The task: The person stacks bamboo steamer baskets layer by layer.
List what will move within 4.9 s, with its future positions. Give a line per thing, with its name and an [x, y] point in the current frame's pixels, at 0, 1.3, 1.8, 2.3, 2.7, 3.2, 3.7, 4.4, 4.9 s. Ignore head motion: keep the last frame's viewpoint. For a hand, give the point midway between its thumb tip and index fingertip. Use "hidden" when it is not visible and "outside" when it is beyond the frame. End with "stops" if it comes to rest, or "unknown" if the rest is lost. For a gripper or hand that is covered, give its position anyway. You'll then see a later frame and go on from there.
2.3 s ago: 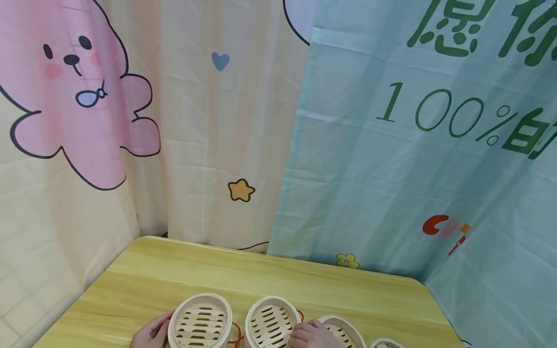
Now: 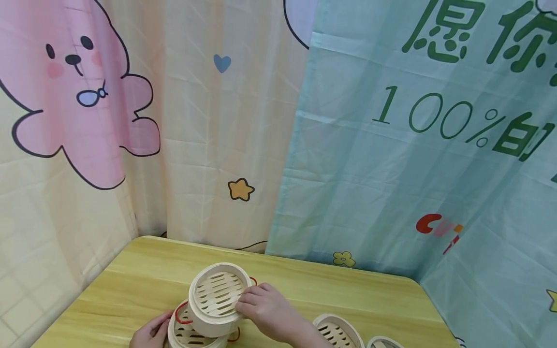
bamboo steamer basket with red handles: [219, 296] [202, 305] [198, 306] stops
right hand: [236, 313] [217, 323] [216, 333] [220, 329] [217, 329] [216, 330] [214, 331] [211, 334] [211, 335]

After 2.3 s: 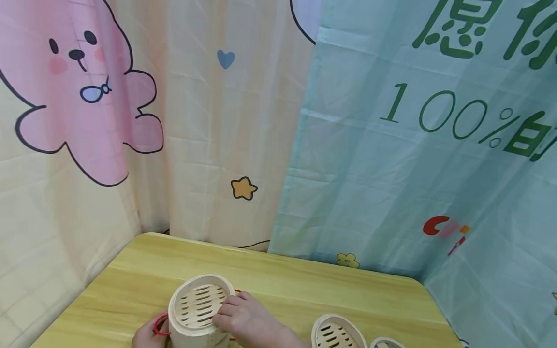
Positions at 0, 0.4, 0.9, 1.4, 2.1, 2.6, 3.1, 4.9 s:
left hand: [167, 319] [167, 317] [165, 319] [164, 320] [164, 322] [165, 321] [164, 322] [159, 303]
right hand: [220, 331] [217, 331] [216, 331] [215, 332] [211, 336] [211, 337] [209, 337] [282, 340]

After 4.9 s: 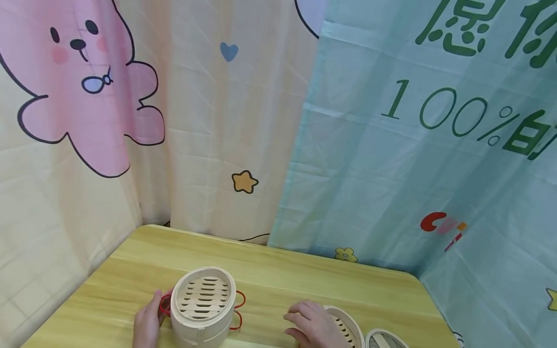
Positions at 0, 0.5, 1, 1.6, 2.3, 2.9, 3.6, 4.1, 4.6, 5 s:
bamboo steamer basket with red handles: [340, 333] [340, 333] [340, 333] [340, 333] [336, 334] [336, 334] [334, 331] [328, 301] [301, 274] [267, 269]
right hand: [282, 330] outside outside outside outside outside outside [344, 324] [315, 298] [281, 293]

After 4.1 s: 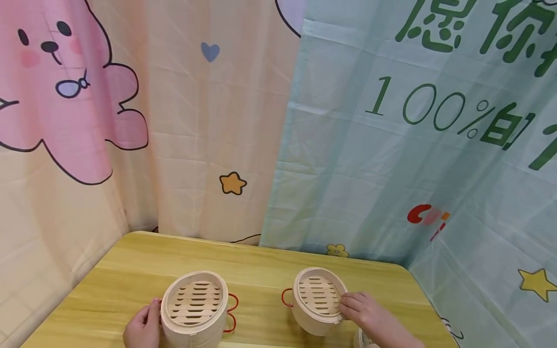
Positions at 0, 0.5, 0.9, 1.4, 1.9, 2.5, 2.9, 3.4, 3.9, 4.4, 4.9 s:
bamboo steamer basket with red handles: [319, 297] [292, 271] [259, 267] [222, 273] [205, 279] [195, 285] stops
right hand: [337, 319] [308, 294] [274, 291] [240, 294] [224, 298] [215, 302] stops

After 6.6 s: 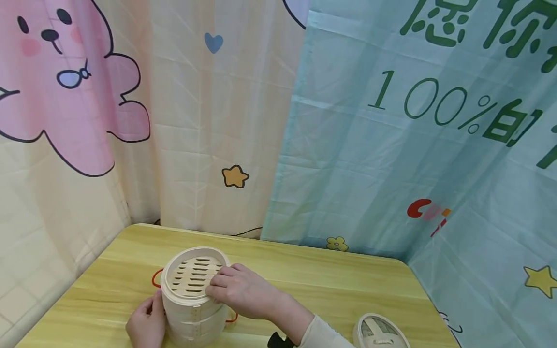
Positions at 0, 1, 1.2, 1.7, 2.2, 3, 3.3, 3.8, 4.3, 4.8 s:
woven bamboo steamer lid: [381, 337] [381, 337] [381, 337] [381, 337] [380, 338] [375, 331] [355, 305] [290, 268] [252, 257] [214, 263]
right hand: [209, 300] [273, 293] [308, 305] [379, 339] [386, 347] [379, 338] [359, 306] [295, 266] [257, 251] [218, 256]

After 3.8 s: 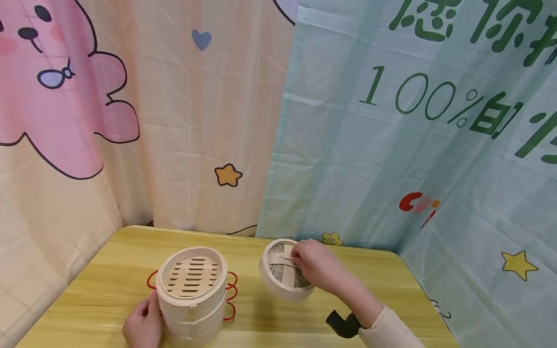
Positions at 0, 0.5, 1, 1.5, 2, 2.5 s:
woven bamboo steamer lid: [287, 268] [250, 258] [211, 265] [193, 267] [191, 267] hidden
right hand: [291, 262] [253, 250] [214, 256] [199, 259] [196, 259] unknown

